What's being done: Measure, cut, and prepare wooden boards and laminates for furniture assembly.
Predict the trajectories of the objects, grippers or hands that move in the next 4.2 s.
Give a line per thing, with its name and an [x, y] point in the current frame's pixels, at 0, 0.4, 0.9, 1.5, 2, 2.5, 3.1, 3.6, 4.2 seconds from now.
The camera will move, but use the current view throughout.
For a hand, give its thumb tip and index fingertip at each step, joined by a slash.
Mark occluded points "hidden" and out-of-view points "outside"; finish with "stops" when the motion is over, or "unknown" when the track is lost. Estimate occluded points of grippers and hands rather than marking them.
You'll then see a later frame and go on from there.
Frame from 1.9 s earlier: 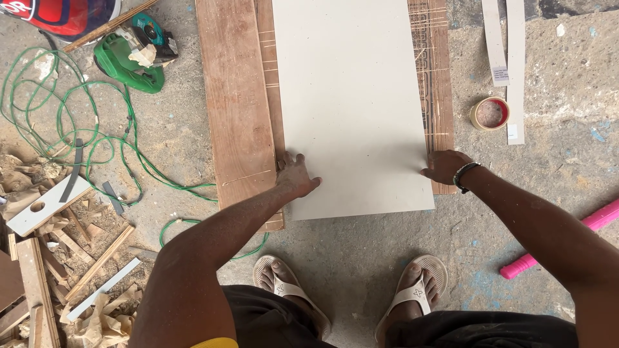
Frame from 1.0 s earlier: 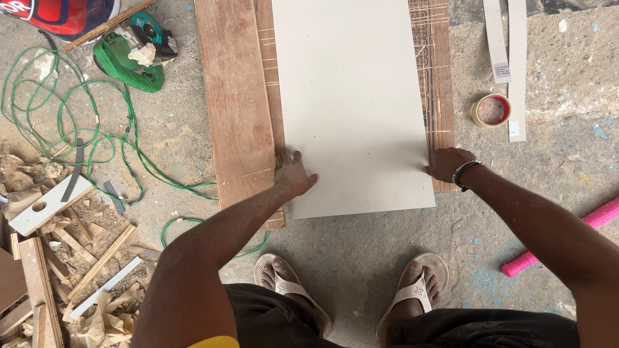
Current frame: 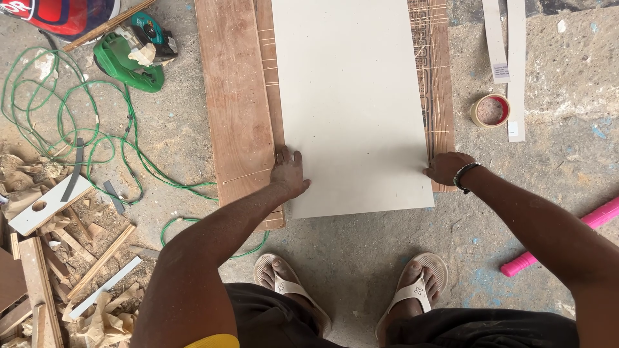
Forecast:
left hand: [307, 184]/[292, 152] [308, 184]/[292, 152] [307, 185]/[292, 152] [307, 185]/[292, 152] [302, 162]/[282, 139] [238, 166]/[209, 177] [231, 165]/[231, 179] [231, 165]/[234, 175] [230, 165]/[229, 175]
right hand: [424, 171]/[436, 173] [423, 175]/[437, 175] [422, 175]/[437, 179] [422, 176]/[437, 178] [419, 172]/[437, 177] [382, 176]/[395, 180] [343, 181]/[359, 189] stops

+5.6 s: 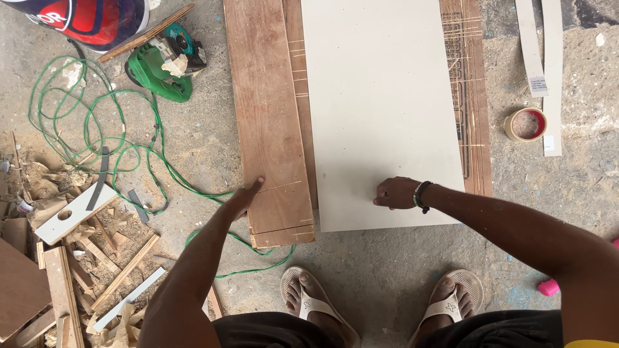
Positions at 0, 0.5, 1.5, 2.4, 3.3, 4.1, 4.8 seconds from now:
long brown plywood plank: [267, 120] [268, 122] [268, 120] [268, 118] [320, 118] [341, 119] [336, 121]
left hand: [262, 178]/[255, 189] [262, 178]/[255, 189] [263, 178]/[255, 188] [263, 176]/[254, 191] [296, 161]/[293, 181] [326, 162]/[312, 180] [325, 167]/[314, 184]
right hand: [375, 200]/[390, 206] [375, 200]/[389, 206] [376, 200]/[389, 207] [380, 202]/[391, 207] [367, 208]/[371, 217] [391, 218]/[391, 214] [386, 221]/[390, 220]

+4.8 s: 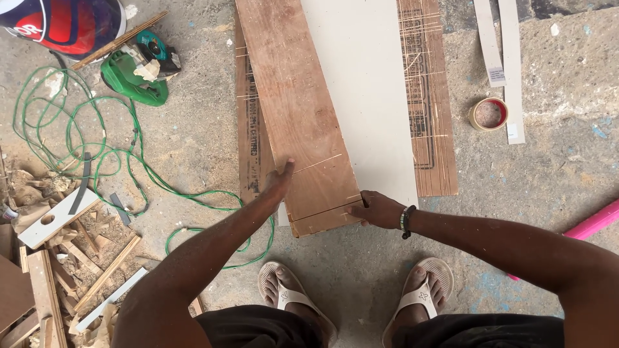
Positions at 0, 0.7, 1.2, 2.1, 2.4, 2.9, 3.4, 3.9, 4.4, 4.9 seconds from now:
white laminate sheet: [368, 104] [368, 104] [368, 104] [368, 104] [368, 104] [368, 104] [388, 155] [384, 121] [392, 121] [392, 121]
long brown plywood plank: [295, 114] [296, 115] [297, 116] [306, 127] [322, 151] [340, 154] [340, 154] [340, 154] [337, 133] [342, 128]
left hand: [292, 160]/[286, 178] [293, 162]/[285, 181] [294, 163]/[288, 183] [306, 173]/[289, 185] [313, 180]/[297, 185] [290, 201]/[267, 197] [281, 199]/[278, 204] [282, 198]/[265, 193] [325, 183]/[304, 182] [328, 186]/[308, 179]
right hand: [347, 209]/[355, 209] [349, 210]/[354, 209] [350, 213]/[355, 211] [355, 223]/[364, 220] [351, 229]/[361, 224] [415, 224]/[439, 240] [413, 189]/[417, 198] [412, 196]/[423, 196] [375, 195]/[382, 208] [375, 192]/[381, 202]

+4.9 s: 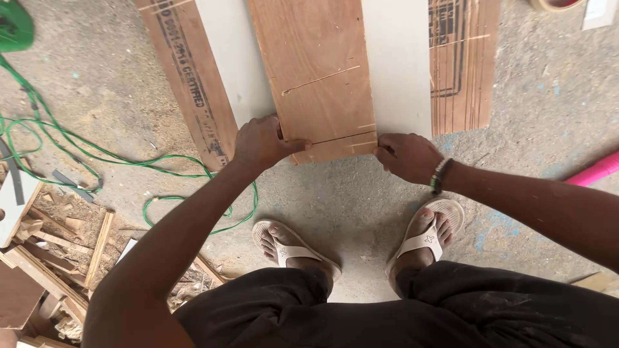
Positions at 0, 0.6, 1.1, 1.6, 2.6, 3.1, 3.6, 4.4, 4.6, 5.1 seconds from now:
long brown plywood plank: [319, 77] [327, 66] [330, 60] [333, 59] [317, 26] [313, 26] [304, 8] [325, 5] outside outside
green circular saw with wooden base: [14, 25] [14, 25] [14, 25] [14, 25] [14, 25] [14, 25] [14, 25] [14, 25] outside outside
left hand: [312, 150]/[284, 138] [312, 147]/[284, 138] [317, 144]/[289, 136] [316, 145]/[289, 137] [312, 141]/[289, 130] [314, 143]/[291, 140] [288, 131]/[277, 131] outside outside outside
right hand: [377, 149]/[385, 159] [381, 148]/[392, 152] [378, 145]/[389, 153] [380, 145]/[385, 151] [385, 153]/[385, 148] [375, 145]/[379, 146] [375, 148]/[378, 154] [383, 149]/[389, 158] [392, 148]/[394, 155] [386, 147]/[395, 160]

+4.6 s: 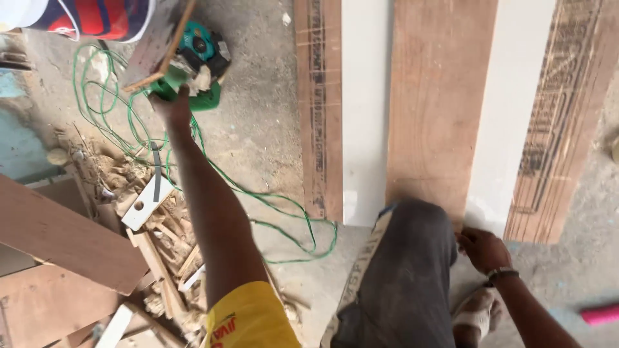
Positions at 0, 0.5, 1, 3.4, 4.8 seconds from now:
long brown plywood plank: [436, 106] [435, 85] [563, 197] stops
green circular saw with wooden base: [189, 66] [195, 45] [389, 80] [540, 284] [507, 265]
green power cord: [135, 130] [135, 130] [135, 130] [206, 151] hidden
left hand: [184, 81]/[153, 80] [187, 46]/[175, 60] [374, 93]/[374, 86] outside unknown
right hand: [457, 231]/[457, 235] [454, 230]/[457, 240] [445, 184]/[408, 162] outside/[533, 324] [509, 329]/[487, 315]

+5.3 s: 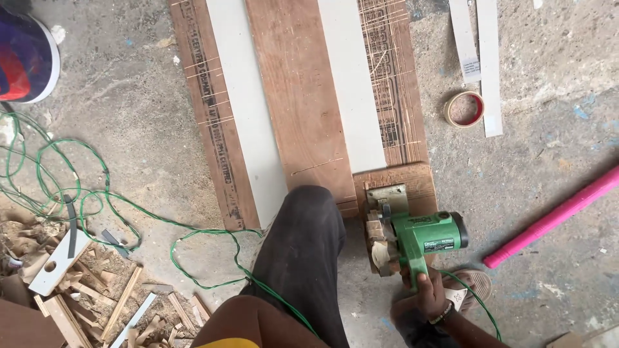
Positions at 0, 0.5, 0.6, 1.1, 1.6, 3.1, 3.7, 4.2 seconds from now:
long brown plywood plank: [300, 99] [300, 99] [300, 99] [308, 119] [305, 104] [305, 101] [299, 87] [296, 77]
green circular saw with wooden base: [411, 230] [409, 215] [409, 210] [403, 190] [397, 167] [383, 90] [367, 51] [350, 28]
right hand: [422, 274]/[403, 273] [421, 255]/[401, 254] [419, 254]/[399, 253] [412, 229]/[393, 235] [409, 207]/[389, 215] [393, 102]/[375, 124] [387, 44]/[368, 73] outside/[365, 20]

